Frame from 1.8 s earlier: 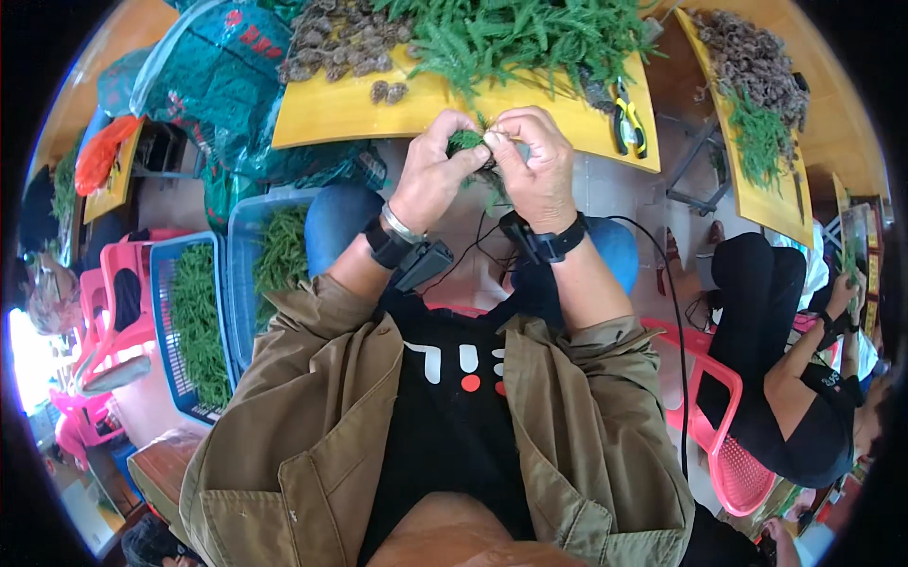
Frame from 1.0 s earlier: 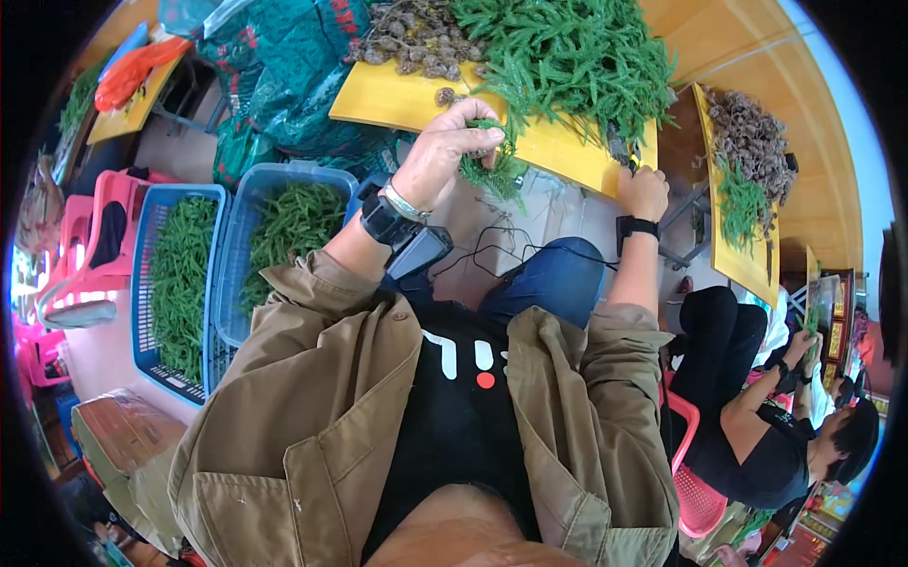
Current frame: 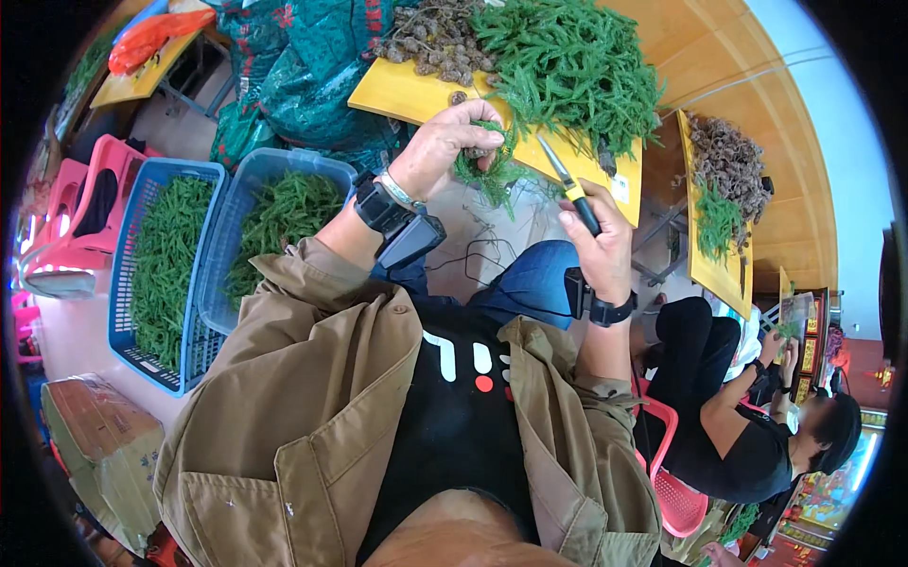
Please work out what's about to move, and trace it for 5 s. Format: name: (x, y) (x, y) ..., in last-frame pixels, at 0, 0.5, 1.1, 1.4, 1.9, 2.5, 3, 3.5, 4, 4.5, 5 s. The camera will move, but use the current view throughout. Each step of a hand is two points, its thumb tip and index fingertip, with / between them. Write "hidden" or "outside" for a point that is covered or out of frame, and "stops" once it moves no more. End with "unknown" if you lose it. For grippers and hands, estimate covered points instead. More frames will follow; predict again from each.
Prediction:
green sprig wreath with pine cone: (488, 160) (504, 172) (514, 158) (515, 171) (516, 162) (510, 164) (520, 169) (537, 181) (521, 185) stops
yellow and black pliers: (572, 189) (570, 195) (570, 194) (570, 193) (559, 191) (585, 198) (586, 199) (589, 201) (582, 207) stops
left hand: (497, 135)/(500, 129) (519, 148)/(520, 143) (518, 150)/(522, 126) (527, 148)/(544, 147) (522, 149)/(520, 138) (528, 139)/(539, 149) (538, 144)/(548, 151) (539, 156)/(548, 152) (542, 172)/(540, 171) (538, 162)/(536, 164) (539, 166)/(545, 173)
right hand: (568, 213)/(570, 202) (565, 214)/(578, 205) (568, 213)/(579, 208) (569, 210)/(580, 204) (551, 214)/(559, 209) (580, 224)/(584, 206) (579, 219)/(586, 210) (583, 218)/(595, 210) (577, 223)/(588, 217) stops

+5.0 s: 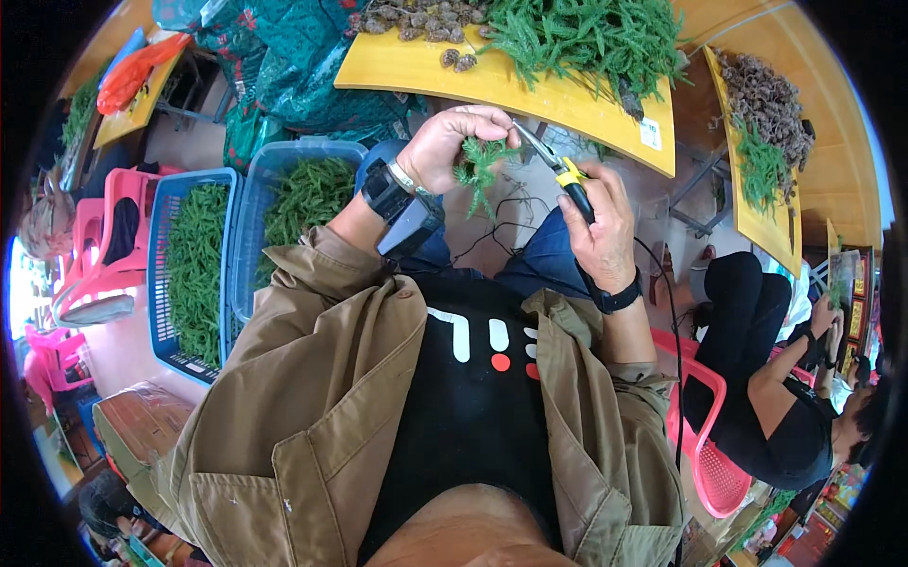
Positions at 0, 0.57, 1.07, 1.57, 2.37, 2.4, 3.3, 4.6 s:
green sprig wreath with pine cone: (481, 163) (495, 169) (492, 166) (486, 170) (480, 178) (480, 178) (490, 182) (507, 164)
left hand: (502, 127)/(513, 135) (507, 127)/(518, 141) (518, 146)/(514, 140) (510, 130)/(516, 141) (506, 144)/(516, 149) (508, 144)/(518, 149) (506, 144)/(521, 179) (520, 156)/(520, 143)
right hand: (567, 197)/(577, 182) (575, 201)/(585, 191) (571, 198)/(580, 191) (569, 205)/(576, 191) (569, 203)/(580, 192) (569, 203)/(579, 192) (568, 195)/(575, 184) (554, 224)/(564, 221)

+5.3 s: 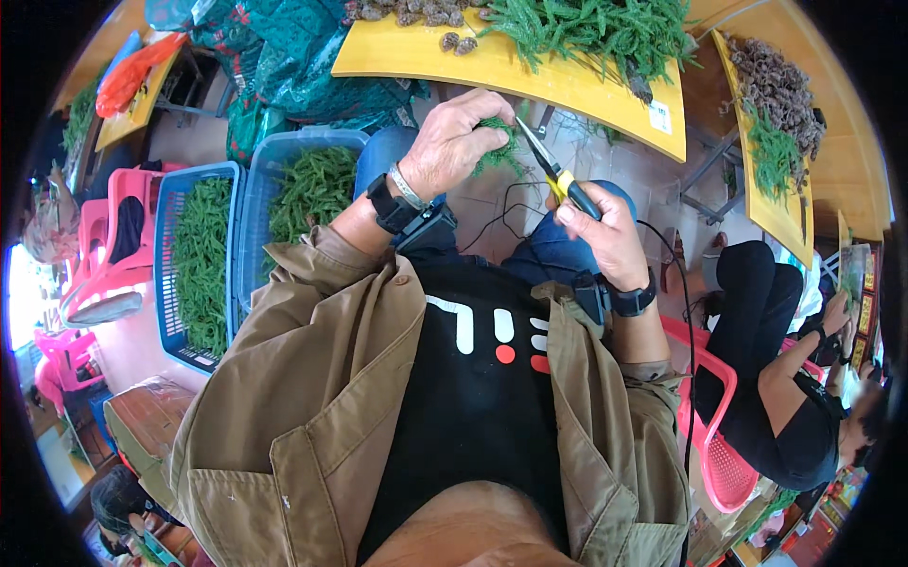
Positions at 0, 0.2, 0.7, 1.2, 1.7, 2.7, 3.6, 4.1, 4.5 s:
green sprig wreath with pine cone: (498, 146) (493, 146) (483, 150) (490, 150) (487, 153) (362, 142) hidden hidden hidden
yellow and black pliers: (562, 181) (553, 195) (561, 175) (548, 173) (542, 174) (662, 113) (640, 90) hidden hidden
left hand: (502, 136)/(510, 121) (503, 139)/(512, 120) (487, 132)/(495, 127) (494, 140)/(488, 129) (492, 143)/(486, 132) (362, 122)/(367, 123) (389, 52)/(387, 50) (355, 105)/(352, 99) (297, 121)/(298, 114)
right hand: (561, 210)/(558, 207) (577, 208)/(550, 216) (559, 209)/(561, 196) (550, 203)/(560, 181) (547, 202)/(557, 184) (653, 127)/(662, 128) (643, 101)/(648, 95) (535, 89)/(541, 93) (505, 107)/(513, 102)

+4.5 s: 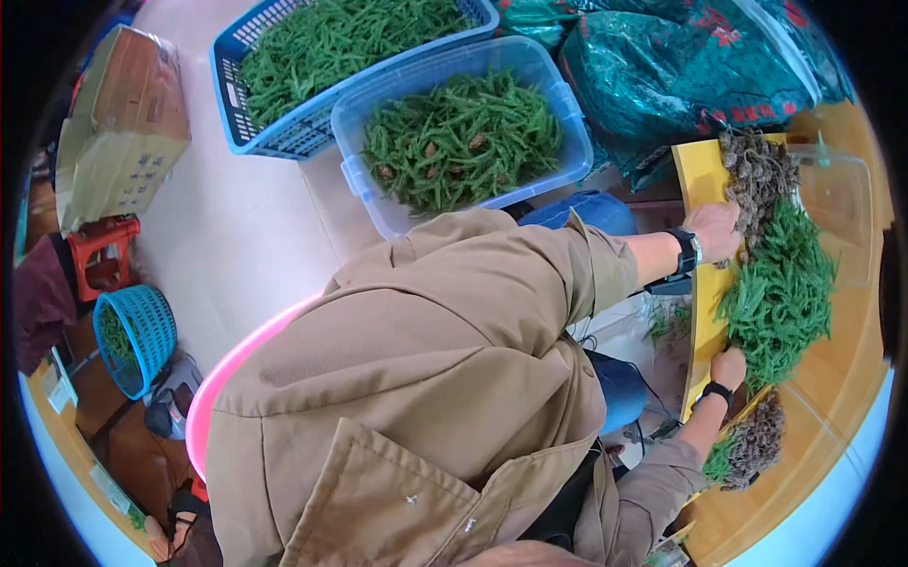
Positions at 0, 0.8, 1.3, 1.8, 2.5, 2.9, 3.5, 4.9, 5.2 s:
small brown pine cone: hidden hidden (772, 370) (766, 383) (757, 388) (754, 384) (755, 426) (755, 455) (754, 454)
left hand: (730, 233)/(726, 219) (780, 307)/(782, 301) (769, 362)/(769, 360) (762, 376)/(761, 374) (755, 380)/(754, 378) (752, 376)/(750, 375) (753, 417)/(756, 413) (757, 449)/(755, 445) (754, 448)/(753, 446)
right hand: (725, 350)/(729, 353) (756, 385)/(753, 386) (756, 397)/(753, 396) (754, 402)/(754, 399) (756, 419)/(755, 417) (758, 424)/(758, 417) (752, 443)/(752, 440) (744, 457)/(751, 458) (742, 458)/(750, 459)

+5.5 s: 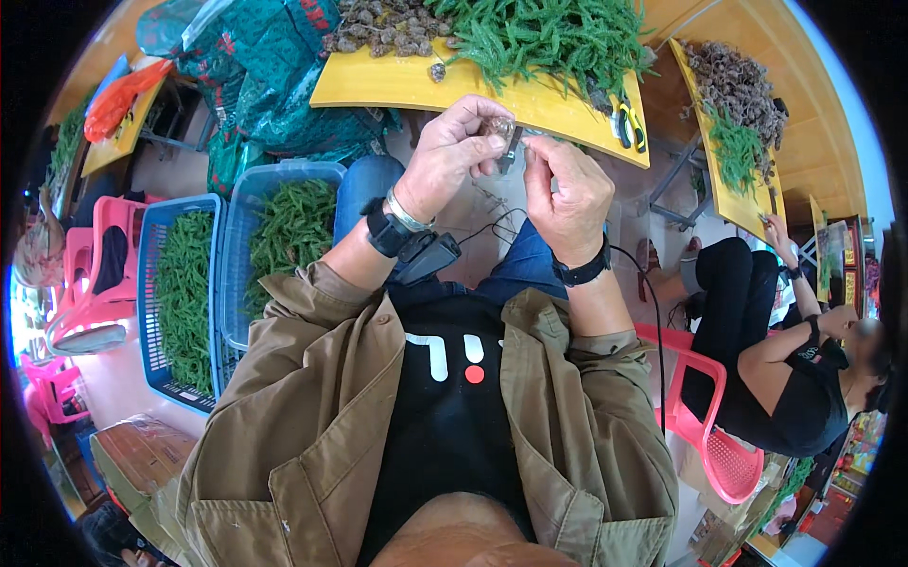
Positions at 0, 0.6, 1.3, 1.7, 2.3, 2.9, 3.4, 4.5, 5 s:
small brown pine cone: (497, 130) (504, 129) (500, 142) (503, 139) (501, 140) (508, 153) (511, 148) (541, 180) (533, 182)
thin wire: (516, 132) (513, 129) (513, 143) (518, 145) (523, 148) (530, 155) (526, 157) (559, 166) (548, 176)
left hand: (499, 135)/(511, 122) (493, 124)/(515, 120) (489, 120)/(514, 132) (493, 117)/(515, 129) (491, 117)/(515, 134) (504, 128)/(520, 153) (502, 122)/(518, 136) (543, 159)/(563, 190) (537, 163)/(546, 190)
right hand: (536, 154)/(532, 144) (534, 156)/(527, 138) (533, 152)/(536, 147) (534, 159)/(536, 155) (543, 156)/(542, 158) (553, 158)/(555, 151) (541, 165)/(545, 160) (572, 167)/(572, 157) (570, 180)/(562, 172)

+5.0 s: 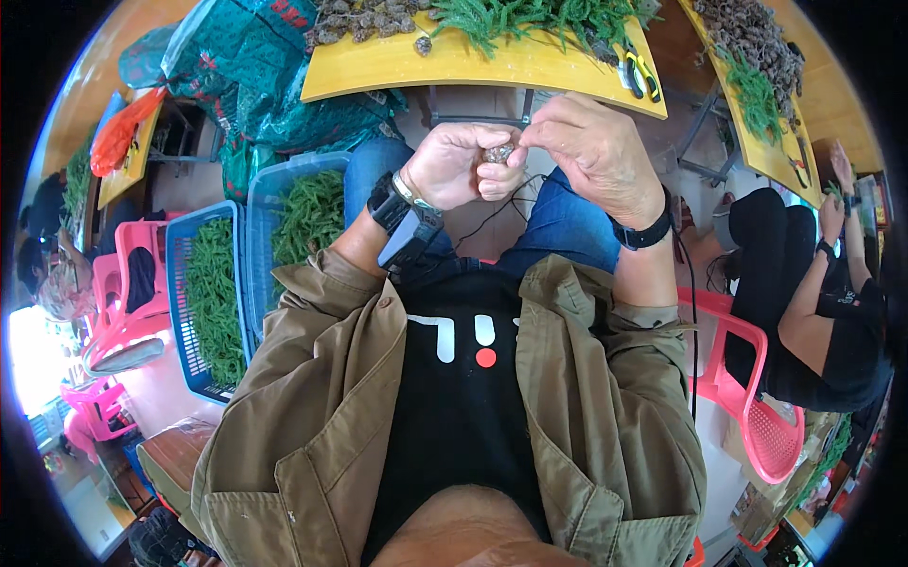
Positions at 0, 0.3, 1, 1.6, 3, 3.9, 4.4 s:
small brown pine cone: (499, 152) (477, 133) (499, 147) (511, 137) (453, 114) (477, 124) (476, 122)
thin wire: (516, 142) (516, 135) (514, 118) (517, 110) (463, 80) (496, 93) (482, 96)
left hand: (501, 129)/(515, 158) (480, 108)/(496, 143) (500, 124)/(521, 149) (510, 119)/(528, 130) (455, 125)/(473, 98) (468, 123)/(494, 119) (470, 114)/(495, 113)
right hand: (545, 142)/(530, 134) (562, 117)/(548, 98) (519, 115)/(516, 109) (529, 105)/(531, 104) (478, 127)/(479, 121) (515, 101)/(520, 99) (500, 115)/(507, 109)

